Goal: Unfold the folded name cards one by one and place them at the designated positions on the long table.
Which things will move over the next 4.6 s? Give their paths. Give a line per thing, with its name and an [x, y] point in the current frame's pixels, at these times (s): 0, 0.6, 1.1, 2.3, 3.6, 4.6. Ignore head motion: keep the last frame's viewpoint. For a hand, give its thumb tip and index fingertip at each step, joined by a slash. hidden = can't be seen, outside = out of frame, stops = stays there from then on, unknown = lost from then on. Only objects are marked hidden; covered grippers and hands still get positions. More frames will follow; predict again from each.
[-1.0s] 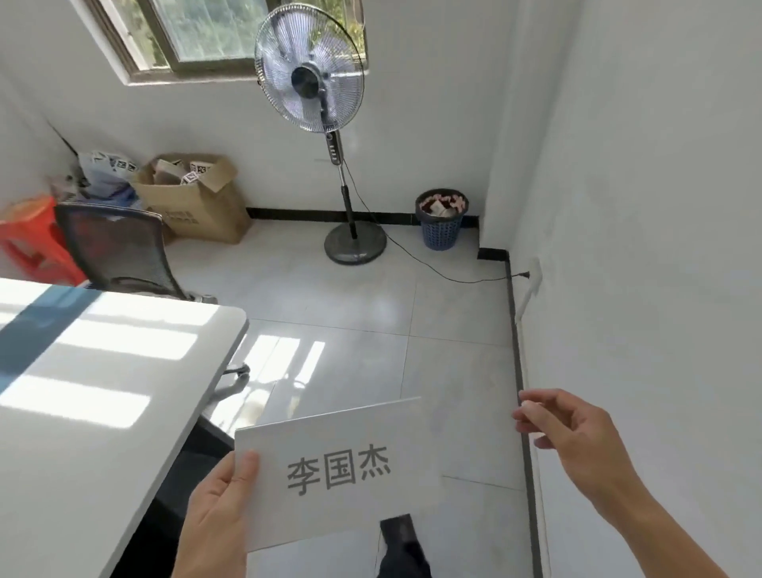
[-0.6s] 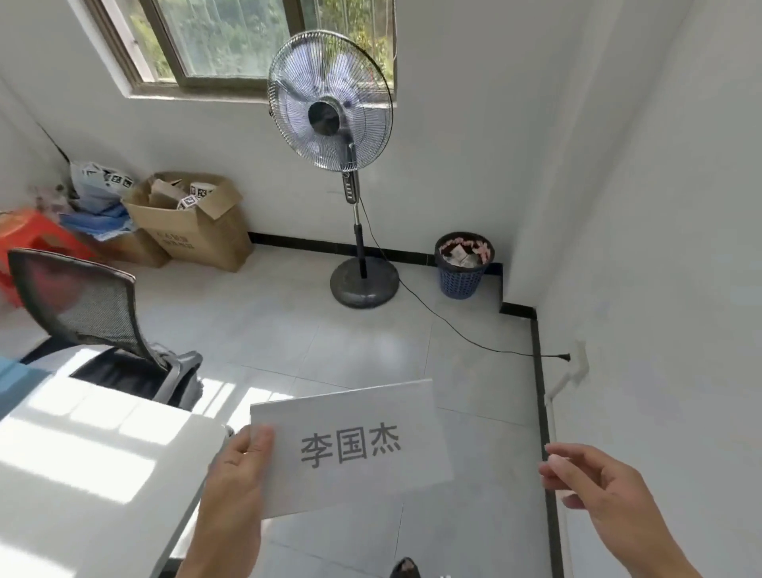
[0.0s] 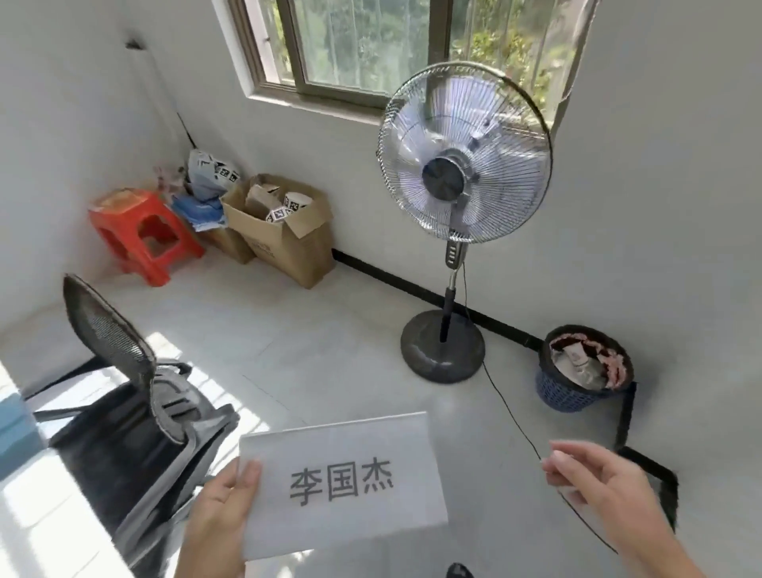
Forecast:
white name card printed 李国杰: [342, 484] [219, 289] [118, 241] outside outside outside
left hand: [262, 458]/[283, 449] [157, 272]/[163, 296] [56, 250]/[71, 239] outside outside outside
right hand: [548, 459]/[546, 453] [321, 249]/[319, 248] [225, 206]/[221, 207] outside outside outside

